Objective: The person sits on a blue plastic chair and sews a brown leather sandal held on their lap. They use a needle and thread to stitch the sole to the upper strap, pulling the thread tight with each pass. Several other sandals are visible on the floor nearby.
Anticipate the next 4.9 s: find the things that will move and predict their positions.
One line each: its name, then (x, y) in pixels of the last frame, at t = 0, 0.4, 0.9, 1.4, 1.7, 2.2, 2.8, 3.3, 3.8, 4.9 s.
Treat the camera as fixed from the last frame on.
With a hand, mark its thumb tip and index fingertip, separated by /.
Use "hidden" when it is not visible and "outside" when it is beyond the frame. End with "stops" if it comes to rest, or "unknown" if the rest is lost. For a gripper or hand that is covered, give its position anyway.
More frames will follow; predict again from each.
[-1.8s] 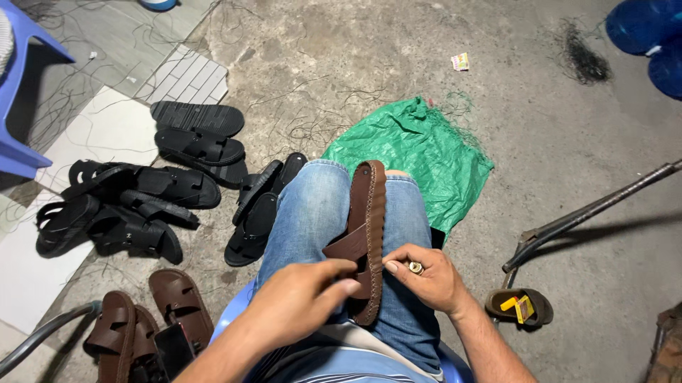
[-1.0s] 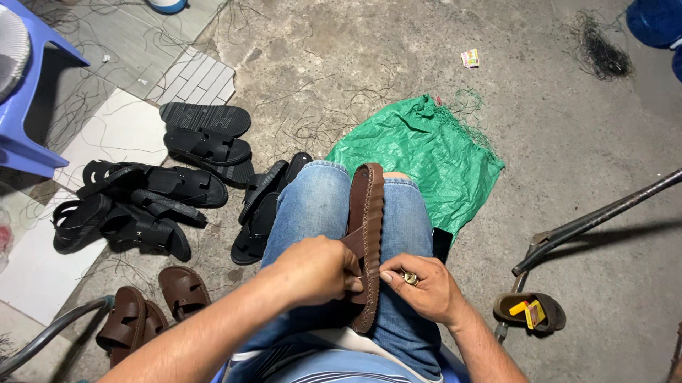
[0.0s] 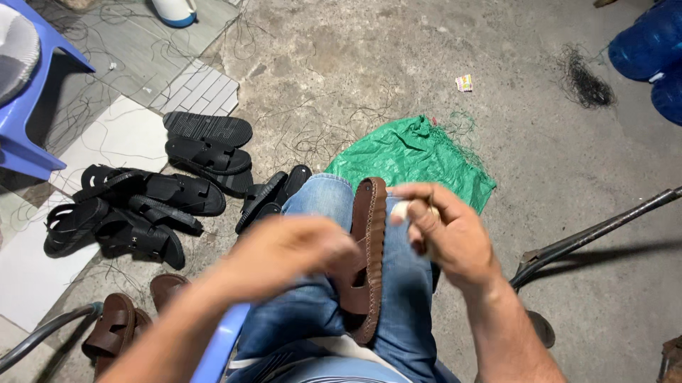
brass-handled sewing awl: (424, 216) hidden hidden hidden hidden hidden hidden hidden hidden (420, 302)
dark sewing thread: (378, 229) (348, 290) (368, 284) (273, 290) (274, 292) hidden hidden hidden hidden (382, 295)
left hand: (348, 246)/(353, 260) (53, 242)/(52, 277) (370, 298)/(356, 277) (368, 300)/(365, 292) (371, 304)/(365, 291) (380, 304)/(377, 268) (372, 299)/(372, 264) (357, 306)/(360, 290) (371, 302)/(377, 301) (345, 289)/(352, 277)
right hand: (410, 206)/(395, 192) (431, 274)/(411, 252) (406, 294)/(381, 282) (408, 294)/(381, 281) (409, 293)/(380, 283) (407, 302)/(387, 280) (392, 289)/(381, 277) (391, 304)/(378, 281) (390, 309)/(367, 280) (396, 310)/(390, 286)

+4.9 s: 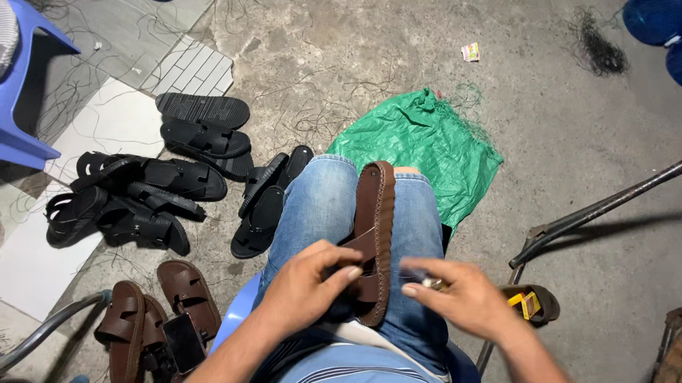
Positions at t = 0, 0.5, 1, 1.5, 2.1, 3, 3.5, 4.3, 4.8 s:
brass-handled sewing awl: (432, 283) (420, 274) (549, 258) (417, 287) (425, 282) hidden hidden hidden hidden
dark sewing thread: (392, 277) (403, 274) (413, 272) (399, 272) (383, 272) (349, 270) (326, 273) (290, 279) hidden
left hand: (355, 273)/(361, 260) (361, 299)/(358, 275) (350, 280)/(343, 275) (346, 306)/(355, 311) (367, 273)/(374, 267) (124, 254)/(93, 246) (379, 284)/(371, 280) (383, 280)/(384, 275) (370, 305)/(370, 310)
right hand: (407, 292)/(400, 267) (403, 276)/(404, 290) (562, 228)/(568, 221) (396, 283)/(392, 277) (400, 277)/(393, 272) (427, 282)/(401, 264) (408, 281)/(385, 266) (398, 281)/(386, 264) (403, 283)/(384, 267)

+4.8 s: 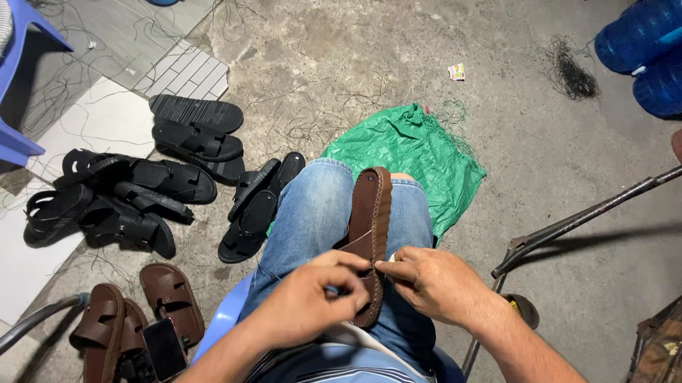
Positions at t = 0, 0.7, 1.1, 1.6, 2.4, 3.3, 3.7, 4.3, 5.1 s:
brass-handled sewing awl: hidden hidden (423, 274) (386, 286) (404, 268) (410, 274) hidden hidden hidden
dark sewing thread: hidden hidden (384, 267) hidden hidden hidden (346, 264) hidden hidden
left hand: (363, 300)/(362, 305) (363, 272)/(376, 262) (350, 270)/(351, 262) (360, 297)/(351, 269) (336, 304)/(335, 306) (352, 276)/(358, 261) (202, 229)/(215, 224) (366, 277)/(350, 266) (372, 272)/(370, 277)
right hand: (393, 282)/(375, 267) (399, 291)/(379, 267) (397, 282)/(391, 267) (364, 285)/(357, 275) (387, 265)/(384, 260) (391, 275)/(390, 279) (424, 263)/(399, 247) (406, 276)/(378, 261) (388, 274)/(386, 271)

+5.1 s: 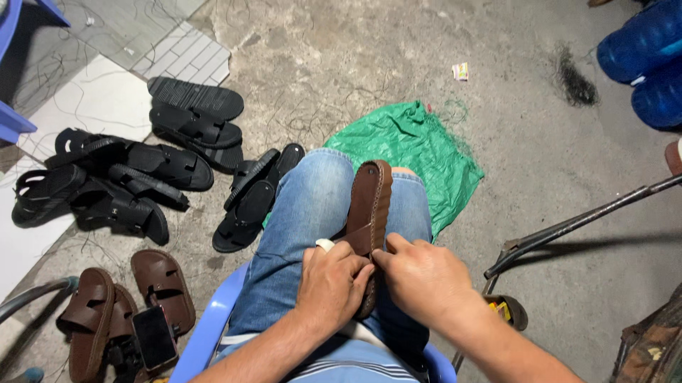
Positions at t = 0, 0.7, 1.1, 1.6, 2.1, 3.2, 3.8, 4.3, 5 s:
brass-handled sewing awl: hidden hidden hidden (369, 253) (369, 254) (411, 269) (572, 202) (406, 258) (410, 261)
left hand: (372, 266)/(368, 270) (357, 278)/(344, 268) (370, 267)/(379, 266) (354, 262)/(351, 248) (350, 265)/(350, 255) (349, 288)/(343, 266) (323, 259)/(327, 265) (340, 301)/(352, 312) (351, 258)/(360, 252)
right hand: (387, 268)/(386, 265) (385, 270)/(377, 264) (384, 268)/(379, 265) (389, 262)/(374, 257) (384, 261)/(374, 259) (389, 270)/(396, 284) (601, 153)/(601, 177) (389, 254)/(388, 252) (387, 256)/(381, 253)

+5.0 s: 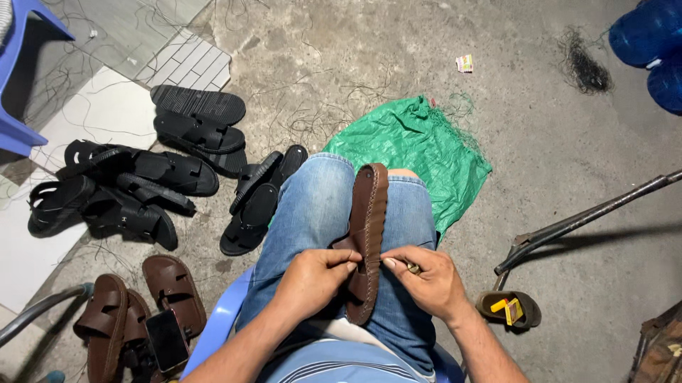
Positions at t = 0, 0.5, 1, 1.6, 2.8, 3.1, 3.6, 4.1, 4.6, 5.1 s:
brass-handled sewing awl: (411, 267) (419, 262) hidden hidden hidden hidden hidden hidden (422, 259) (399, 278)
dark sewing thread: hidden hidden (326, 267) hidden (375, 288) (366, 268) (351, 238) (354, 237) (356, 235) hidden
left hand: (352, 266)/(361, 259) (338, 281)/(344, 288) (288, 261)/(283, 250) (369, 283)/(367, 272) (373, 333)/(376, 330) (363, 273)/(370, 266) (354, 277)/(343, 266) (358, 269)/(371, 247) (348, 257)/(354, 256) (354, 276)/(348, 260)
right hand: (388, 263)/(382, 259) (397, 274)/(385, 250) (406, 276)/(378, 261) (396, 278)/(375, 260) (389, 271)/(370, 258) (382, 267)/(374, 258) (393, 255)/(387, 258) (390, 270)/(385, 266) (394, 266)/(391, 256) (377, 278)/(363, 269)

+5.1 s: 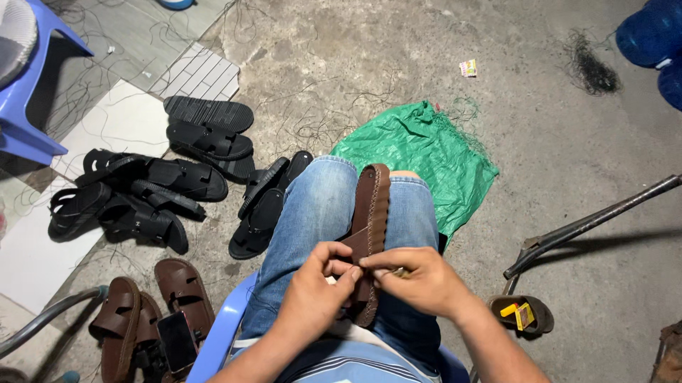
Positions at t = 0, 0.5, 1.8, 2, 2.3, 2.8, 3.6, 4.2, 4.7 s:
brass-handled sewing awl: (400, 273) (615, 200) (406, 265) (420, 273) (413, 272) (416, 265) (415, 264) (420, 267) (421, 268)
dark sewing thread: hidden hidden hidden (343, 267) (351, 253) (366, 227) stops
left hand: (356, 272)/(349, 256) (339, 275)/(334, 295) (349, 278)/(342, 286) (236, 257)/(244, 263) (340, 228)/(344, 221) (371, 252)/(349, 256) (370, 257)/(364, 265) (365, 259)/(362, 252) (367, 271)/(363, 233)
right hand: (378, 273)/(364, 264) (651, 166)/(655, 157) (384, 263)/(385, 263) (396, 269)/(403, 275) (391, 265)/(398, 271) (394, 255)/(400, 262) (395, 256)/(401, 262) (398, 256)/(403, 264) (400, 262)/(403, 268)

